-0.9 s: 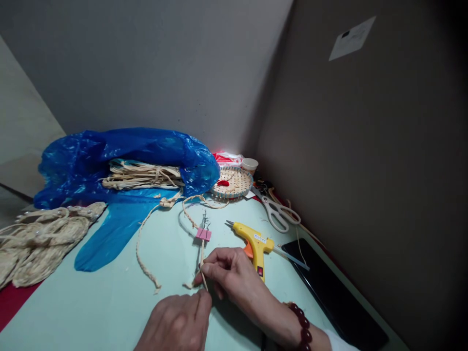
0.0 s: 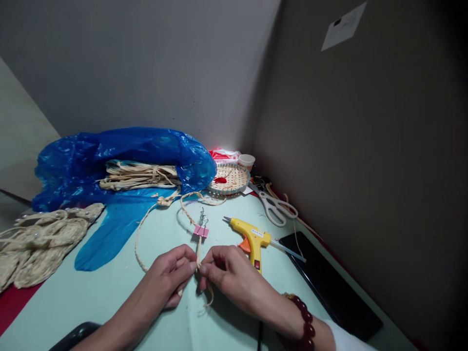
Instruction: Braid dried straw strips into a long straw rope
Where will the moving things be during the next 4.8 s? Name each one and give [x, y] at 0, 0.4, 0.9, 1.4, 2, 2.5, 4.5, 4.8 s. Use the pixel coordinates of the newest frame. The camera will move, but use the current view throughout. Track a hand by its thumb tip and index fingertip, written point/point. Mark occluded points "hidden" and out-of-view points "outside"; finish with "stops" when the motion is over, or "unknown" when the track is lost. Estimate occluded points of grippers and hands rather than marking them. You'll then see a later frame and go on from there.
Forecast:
left hand: [203, 258]/[197, 271] [205, 264]/[193, 280] [201, 260]/[194, 276] [203, 270]/[201, 281] [193, 297]/[202, 300] [199, 275]/[199, 276] unknown
right hand: [203, 269]/[203, 286] [208, 271]/[213, 288] [191, 293]/[197, 296] [197, 266]/[193, 274] [199, 266]/[196, 276] [201, 264]/[203, 272] [267, 189]/[271, 184] [273, 171]/[273, 171]

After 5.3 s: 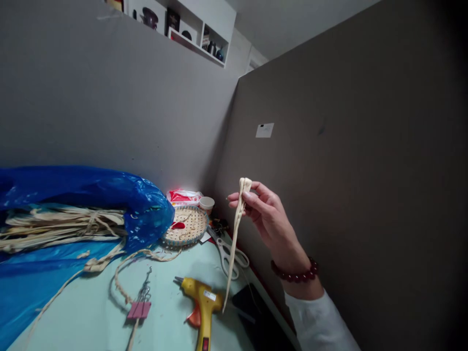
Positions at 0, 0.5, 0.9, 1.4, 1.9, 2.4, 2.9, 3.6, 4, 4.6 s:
braided straw rope: hidden [127, 344] [122, 346] [128, 328] [128, 329] [130, 329] [121, 349] [121, 335] [118, 340] [117, 349]
wide dried straw strip: [235, 234] [159, 339] outside outside outside outside outside outside outside outside
thin dried straw strip: hidden hidden hidden hidden hidden hidden outside [231, 254] [226, 275] [226, 275]
right hand: [245, 191]/[243, 189] [177, 283]/[176, 269] outside outside outside outside outside [253, 228]/[247, 221] outside [190, 307]/[185, 339]

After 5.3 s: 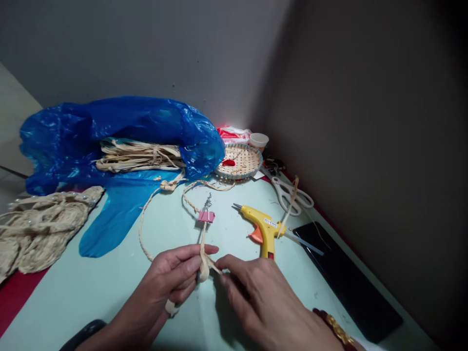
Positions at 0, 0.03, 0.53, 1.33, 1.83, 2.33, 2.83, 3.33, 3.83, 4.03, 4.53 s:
wide dried straw strip: [216, 268] [216, 268] [213, 266] [209, 266] [230, 320] [226, 319] [234, 322] [246, 349] [246, 345] [246, 343] [246, 339]
left hand: [204, 254]/[214, 250] [204, 254]/[214, 250] [207, 254]/[215, 248] [210, 257]/[214, 250] [210, 258]/[207, 240] [209, 257]/[203, 239] [211, 257]/[203, 244] [208, 257]/[205, 270] [209, 259]/[205, 272] [208, 263]/[208, 273] [211, 264]/[209, 267]
right hand: [227, 279]/[221, 288] [229, 281]/[223, 290] [227, 286]/[226, 296] [217, 281]/[216, 284] [216, 264]/[216, 265] [206, 268]/[205, 271] [214, 265]/[207, 263] [216, 267]/[215, 274] [220, 278]/[217, 289] [209, 292]/[205, 301] [211, 273]/[210, 260]

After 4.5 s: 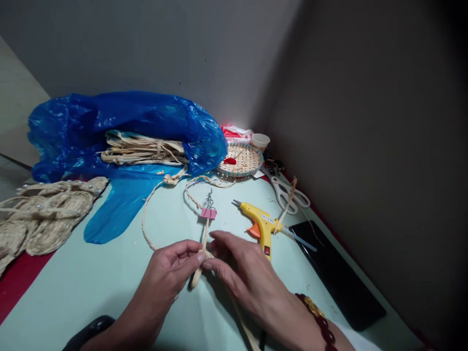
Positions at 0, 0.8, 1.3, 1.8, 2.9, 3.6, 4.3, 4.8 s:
wide dried straw strip: [241, 319] [264, 346] [267, 334] [270, 338] hidden hidden hidden hidden
left hand: [211, 252]/[208, 255] [199, 266]/[204, 269] [202, 295]/[216, 276] [219, 256]/[213, 251] [218, 253]/[212, 262] [216, 258]/[213, 268] [217, 254]/[215, 261] [216, 254]/[212, 259]
right hand: [211, 260]/[210, 249] [212, 256]/[211, 273] [210, 257]/[216, 281] [214, 254]/[209, 277] [224, 267]/[215, 263] [219, 268]/[224, 283] [218, 265]/[223, 280] [214, 274]/[216, 279]

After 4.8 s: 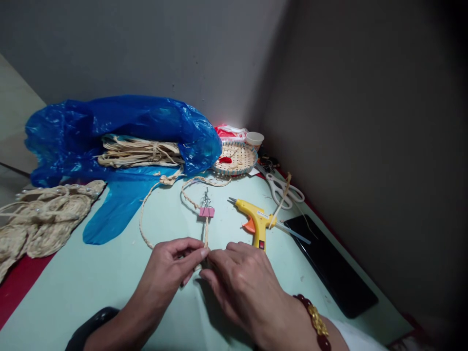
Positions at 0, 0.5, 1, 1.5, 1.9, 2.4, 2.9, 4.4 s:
wide dried straw strip: hidden [240, 299] [224, 309] [222, 310] [220, 317] [233, 319] [214, 318] [186, 313]
left hand: [211, 249]/[209, 254] [206, 247]/[205, 252] [208, 248]/[204, 252] [199, 250]/[198, 244] [205, 270]/[205, 275] [204, 274]/[210, 283] [208, 256]/[208, 245] [208, 257]/[207, 270]
right hand: [209, 268]/[212, 273] [208, 255]/[205, 260] [197, 256]/[207, 262] [202, 261]/[206, 265] [204, 256]/[200, 263] [199, 258]/[198, 263] [207, 256]/[204, 266] [204, 297]/[209, 292]

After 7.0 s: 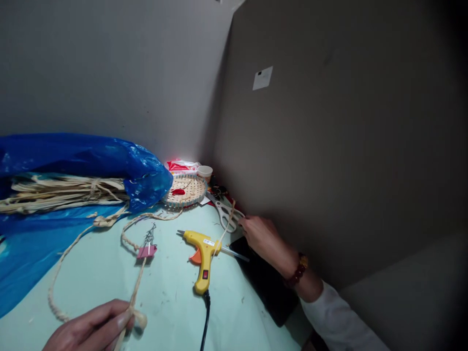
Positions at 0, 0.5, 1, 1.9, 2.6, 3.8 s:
braided straw rope: hidden hidden [136, 279] [125, 281] stops
thin dried straw strip: [226, 229] [228, 225] [183, 287] [141, 312] [141, 308] [133, 308]
right hand: [248, 228]/[244, 233] [228, 218]/[225, 225] [185, 267]/[178, 257] [141, 319]/[145, 347] [148, 326]/[155, 343] [139, 306]/[142, 327]

